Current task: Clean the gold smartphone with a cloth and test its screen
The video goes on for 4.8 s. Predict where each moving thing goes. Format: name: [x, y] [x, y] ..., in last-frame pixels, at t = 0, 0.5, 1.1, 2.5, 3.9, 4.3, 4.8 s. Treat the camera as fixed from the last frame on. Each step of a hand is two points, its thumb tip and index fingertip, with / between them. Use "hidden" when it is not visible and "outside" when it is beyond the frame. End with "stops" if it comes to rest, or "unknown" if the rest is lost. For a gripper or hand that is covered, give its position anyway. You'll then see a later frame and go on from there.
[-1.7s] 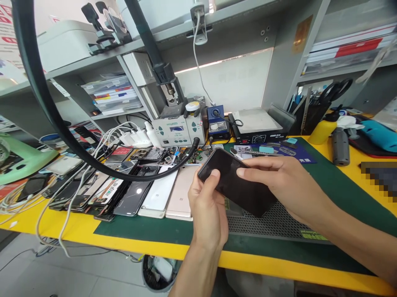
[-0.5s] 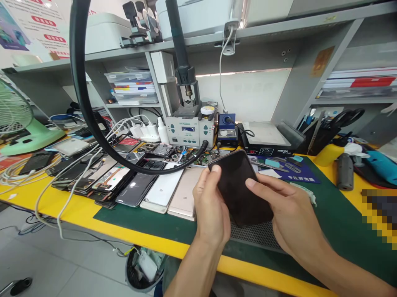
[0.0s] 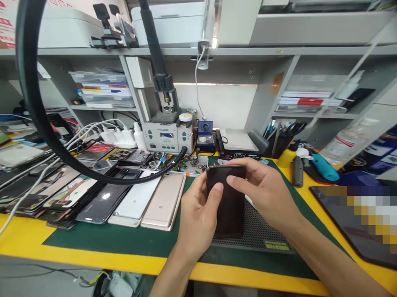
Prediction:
gold smartphone with black screen: [226, 201] [237, 195] stops
left hand: [222, 183]/[223, 170] [232, 184]/[234, 164] [234, 190]/[239, 169] [234, 188]/[239, 168] stops
right hand: [227, 177]/[225, 166] [240, 173]/[228, 165] [243, 170]/[240, 177] [239, 167]/[229, 164] [238, 169]/[231, 170] [238, 167]/[229, 169] [238, 168]/[226, 165]

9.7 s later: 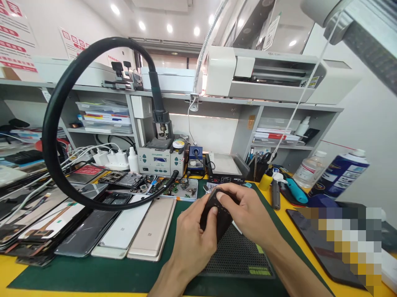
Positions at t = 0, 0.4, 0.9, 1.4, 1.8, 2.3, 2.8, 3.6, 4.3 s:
gold smartphone with black screen: [221, 217] [223, 216] [210, 208] [201, 203] [207, 192] [207, 191] [207, 191] [222, 191] [222, 194]
left hand: [214, 210]/[219, 192] [217, 211]/[214, 188] [191, 196]/[189, 188] [198, 183]/[196, 179] [190, 172]/[208, 180] [190, 179]/[216, 181] [206, 193]/[206, 179] [205, 191]/[209, 179] [201, 189]/[201, 185]
right hand: [217, 193]/[209, 194] [216, 194]/[213, 192] [224, 193]/[220, 192] [207, 227]/[203, 190] [209, 213]/[214, 177] [209, 210]/[214, 178] [201, 210]/[215, 180] [227, 186]/[228, 174] [222, 199]/[229, 179]

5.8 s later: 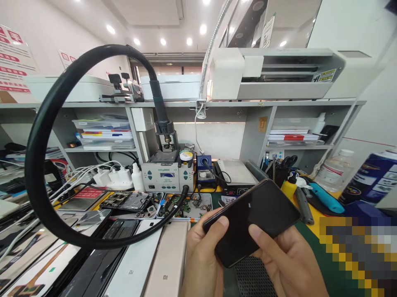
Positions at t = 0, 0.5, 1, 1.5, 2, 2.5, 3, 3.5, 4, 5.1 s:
gold smartphone with black screen: [251, 221] [252, 222] [251, 222] [252, 222] [252, 223] [252, 223] [253, 222] [252, 223] [254, 224] [240, 231]
left hand: [229, 214]/[226, 210] [226, 216]/[224, 211] [226, 216]/[224, 211] [229, 216]/[228, 211] [226, 217]/[226, 211] [226, 217]/[225, 211] [230, 212]/[231, 215] [229, 214]/[223, 211] [226, 216]/[223, 215] [238, 224]/[233, 219]
right hand: [254, 226]/[255, 194] [255, 228]/[252, 198] [254, 227]/[252, 197] [256, 227]/[256, 196] [254, 229]/[252, 200] [253, 227]/[255, 196] [252, 226]/[250, 198] [251, 230]/[252, 200] [247, 236]/[246, 213] [243, 222]/[236, 214]

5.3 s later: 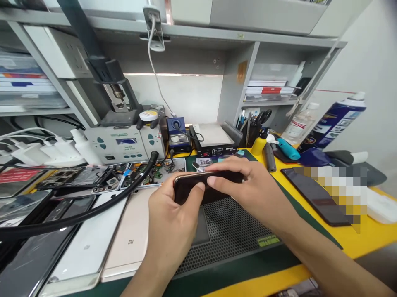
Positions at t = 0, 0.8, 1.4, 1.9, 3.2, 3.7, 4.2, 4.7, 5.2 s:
left hand: [206, 180]/[203, 177] [206, 184]/[204, 180] [206, 181]/[202, 177] [204, 179]/[198, 177] [201, 176]/[191, 173] stops
right hand: [210, 177]/[203, 171] [209, 179]/[202, 169] [209, 180]/[203, 175] [210, 181]/[201, 168] [212, 186]/[199, 173] [211, 186]/[199, 172] [213, 184]/[200, 173] [212, 185]/[199, 173] [213, 181]/[202, 171]

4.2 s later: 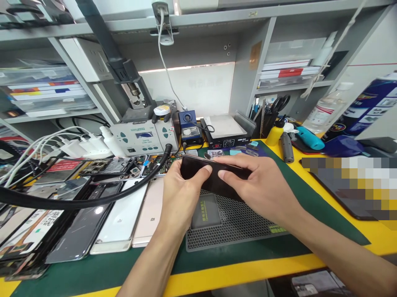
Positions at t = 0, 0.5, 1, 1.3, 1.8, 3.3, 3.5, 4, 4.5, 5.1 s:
gold smartphone with black screen: [216, 178] [215, 180] [217, 176] [217, 177] [214, 179] [214, 179] [214, 179] [212, 179] [210, 181] [220, 150]
left hand: [211, 163]/[202, 160] [210, 164]/[202, 162] [209, 164]/[202, 160] [206, 163]/[202, 159] [205, 162]/[201, 161] stops
right hand: [224, 172]/[211, 162] [223, 173]/[210, 162] [225, 170]/[213, 160] [226, 170]/[214, 160] [223, 172]/[211, 162] [222, 170]/[212, 162] [222, 170]/[212, 163] [220, 172]/[211, 162] [218, 173]/[209, 162] [255, 127]/[239, 136]

